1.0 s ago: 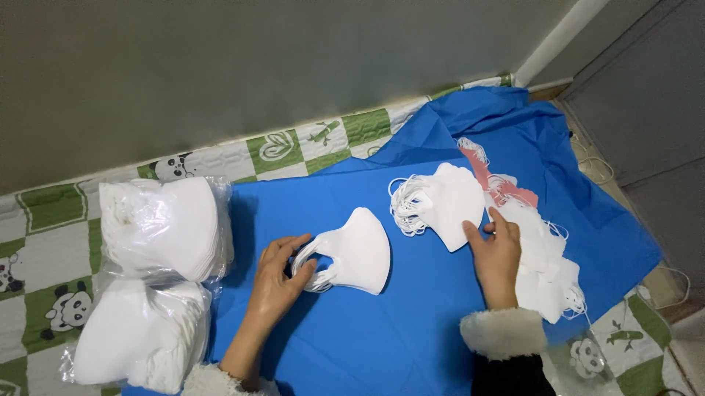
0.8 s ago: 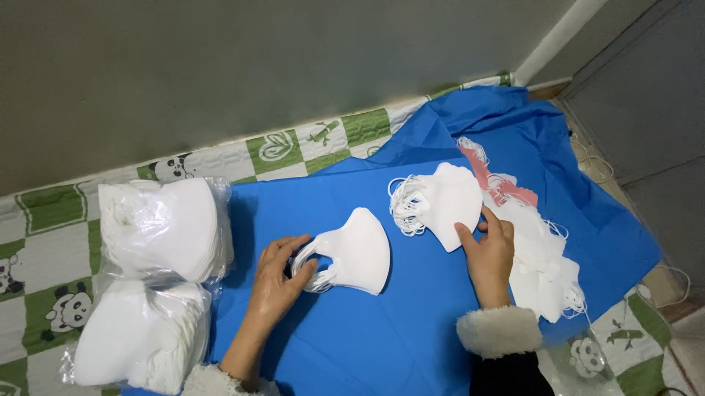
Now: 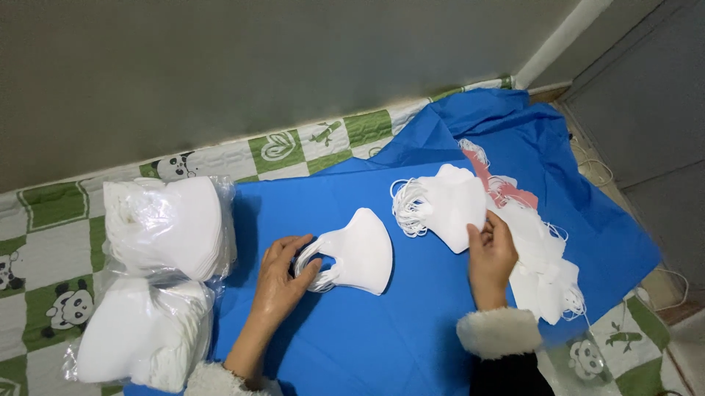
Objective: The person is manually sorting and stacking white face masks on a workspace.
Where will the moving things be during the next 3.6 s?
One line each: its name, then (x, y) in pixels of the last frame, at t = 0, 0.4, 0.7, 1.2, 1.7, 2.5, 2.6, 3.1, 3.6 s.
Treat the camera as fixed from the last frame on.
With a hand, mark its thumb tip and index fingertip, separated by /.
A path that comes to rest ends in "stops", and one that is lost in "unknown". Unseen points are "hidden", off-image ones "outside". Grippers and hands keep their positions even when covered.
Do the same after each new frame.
single white face mask: (455, 207) (426, 263) (377, 263) (354, 250) hidden hidden hidden hidden hidden
neat stack of white face masks: (358, 254) (358, 254) (358, 254) (358, 254) (356, 256) (349, 281) (348, 281) (346, 289) (343, 290)
left hand: (320, 264)/(312, 240) (345, 295)/(315, 229) (314, 271)/(316, 266) (308, 257)/(303, 244) (358, 243)/(329, 221) (350, 295)/(342, 265) (351, 298)/(342, 265) (355, 302)/(343, 260) (349, 299)/(348, 272)
right hand: (473, 226)/(485, 214) (459, 273)/(461, 265) (410, 267)/(413, 237) (384, 250)/(377, 229) (377, 260)/(395, 228) (365, 299)/(369, 248) (363, 299)/(373, 244) (366, 330)/(389, 260) (355, 322)/(372, 257)

